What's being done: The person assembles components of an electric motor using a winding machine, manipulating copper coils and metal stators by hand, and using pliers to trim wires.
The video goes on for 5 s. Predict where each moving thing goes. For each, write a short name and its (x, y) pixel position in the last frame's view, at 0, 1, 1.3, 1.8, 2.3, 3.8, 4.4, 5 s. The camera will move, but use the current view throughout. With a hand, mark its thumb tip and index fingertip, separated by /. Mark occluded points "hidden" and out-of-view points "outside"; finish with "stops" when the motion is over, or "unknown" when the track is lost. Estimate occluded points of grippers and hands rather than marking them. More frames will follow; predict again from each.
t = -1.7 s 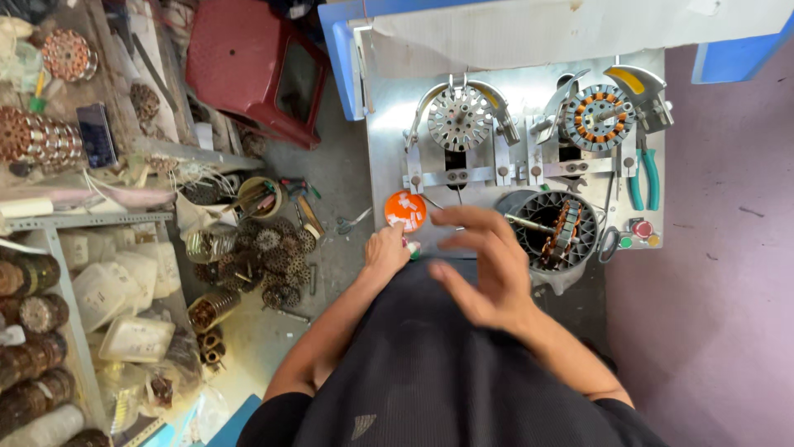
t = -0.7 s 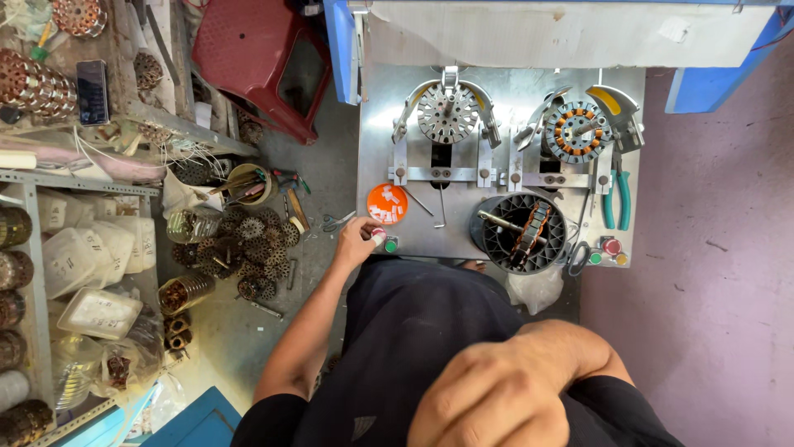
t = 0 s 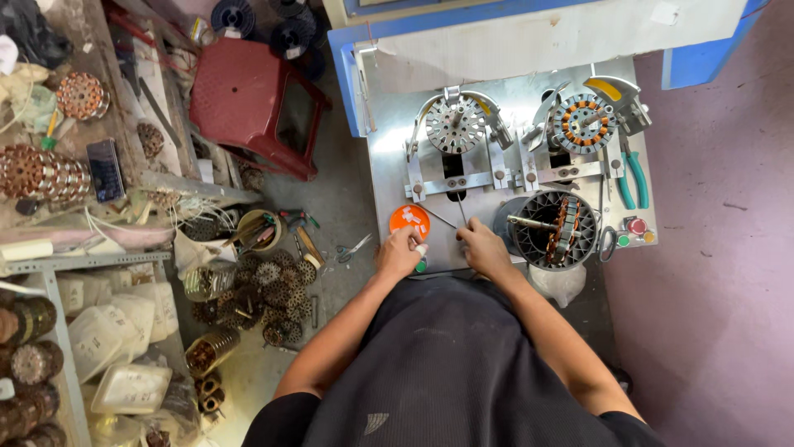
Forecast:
left hand: (425, 248)/(417, 242) (476, 181)/(474, 176) (465, 152)/(467, 147) (459, 145)/(458, 143) (456, 142)/(456, 142) (458, 184)/(449, 173) (414, 261)/(415, 253) (404, 269)/(388, 259)
right hand: (467, 247)/(460, 237) (475, 222)/(478, 217) (476, 190)/(477, 187) (464, 183)/(468, 178) (481, 172)/(481, 169) (475, 172)/(471, 177) (478, 217)/(473, 223) (480, 236)/(487, 233)

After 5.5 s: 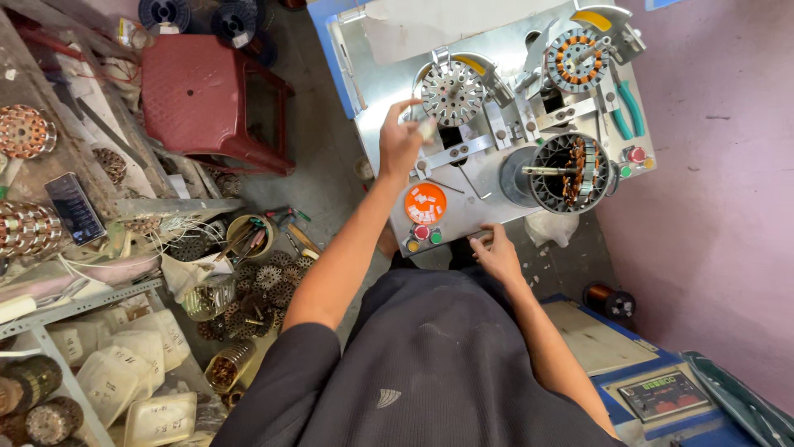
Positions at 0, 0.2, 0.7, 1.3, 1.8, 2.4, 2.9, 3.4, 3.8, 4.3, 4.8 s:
left hand: (430, 126)/(420, 109) (435, 49)/(441, 41) (416, 111)/(412, 101) (444, 99)/(447, 93) (423, 67)/(426, 70) (434, 70)/(434, 72) (433, 72)/(436, 73) (426, 61)/(431, 58) (440, 97)/(445, 90) (461, 101)/(466, 100) (459, 121)/(465, 119)
right hand: (472, 239)/(484, 224) (478, 242)/(483, 230) (487, 213)/(486, 196) outside outside outside outside outside outside outside outside

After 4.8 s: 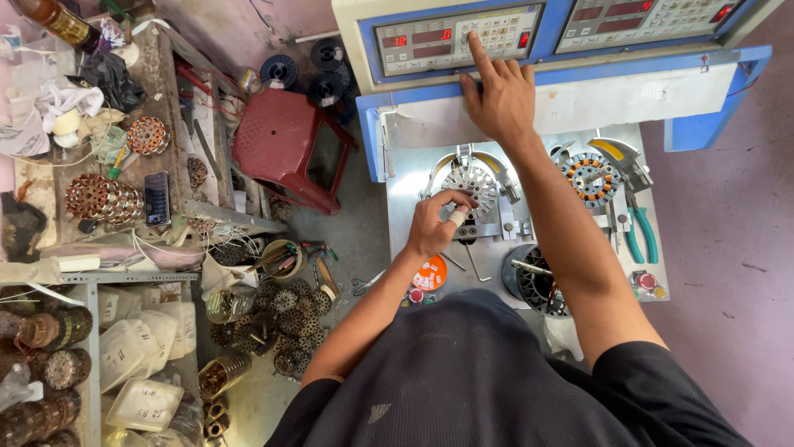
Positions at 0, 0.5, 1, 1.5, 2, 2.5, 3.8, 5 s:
right hand: (469, 76)/(480, 32) (492, 75)/(510, 45) (495, 71)/(522, 24) (498, 69)/(519, 29) (497, 71)/(510, 45) (478, 78)/(488, 39) (477, 73)/(488, 32) (479, 83)/(488, 50)

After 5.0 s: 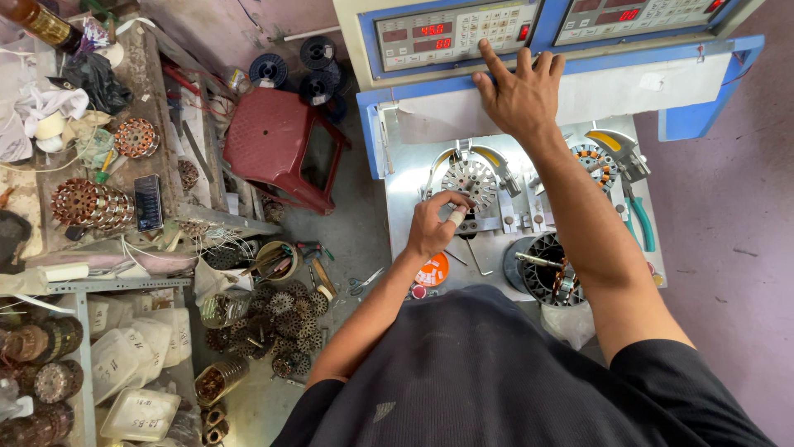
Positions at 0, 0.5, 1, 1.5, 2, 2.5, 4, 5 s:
left hand: (461, 210)/(468, 206) (459, 211)/(466, 207) (456, 210)/(458, 210) (455, 215)/(457, 212) (460, 230)/(461, 223) (431, 283)/(421, 276) (421, 291)/(411, 289) (420, 297)/(403, 292)
right hand: (477, 76)/(485, 43) (479, 74)/(502, 39) (486, 63)/(520, 18) (486, 64)/(519, 15) (468, 199)/(465, 186) (470, 219)/(463, 215) (487, 232)/(480, 230) (487, 237)/(480, 237)

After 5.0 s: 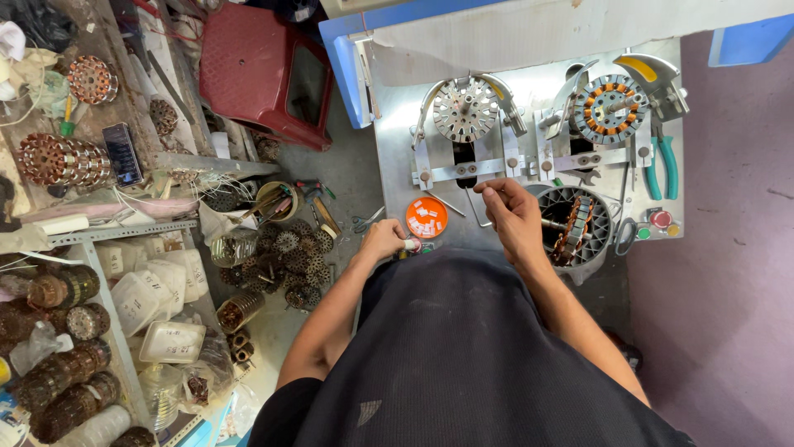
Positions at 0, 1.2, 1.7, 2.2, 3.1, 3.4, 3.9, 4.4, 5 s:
left hand: (417, 245)/(400, 240) (469, 220)/(474, 217) (462, 217)/(468, 214) (441, 220)/(447, 218) (416, 241)/(422, 233) (424, 246)/(428, 237) (414, 261)/(418, 251) (396, 283)/(402, 270) (529, 255)/(544, 229)
right hand: (485, 190)/(477, 190) (463, 136)/(455, 134) (474, 133)/(468, 131) (476, 115)/(475, 113) (497, 100)/(496, 101) (475, 91)/(475, 91) (500, 82)/(500, 80) (476, 86)/(477, 77) (568, 270)/(580, 262)

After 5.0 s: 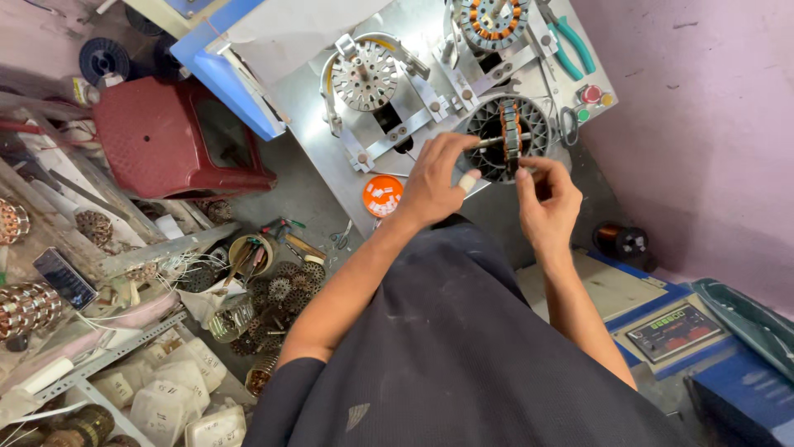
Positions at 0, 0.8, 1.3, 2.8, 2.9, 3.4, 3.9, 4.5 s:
copper-wound stator with steel shaft: (511, 137) (429, 193) (242, 210) (151, 153) stops
left hand: (473, 177)/(473, 146) (418, 212)/(403, 188) (240, 211)/(231, 214) (404, 172)/(391, 164) (436, 169)/(424, 158) (459, 206)/(446, 191) (468, 195)/(455, 178) (461, 183)/(451, 165)
right hand: (513, 173)/(521, 160) (453, 203)/(435, 179) (313, 251)/(299, 225) (553, 49)/(556, 41) (530, 17)/(539, 4) outside outside outside

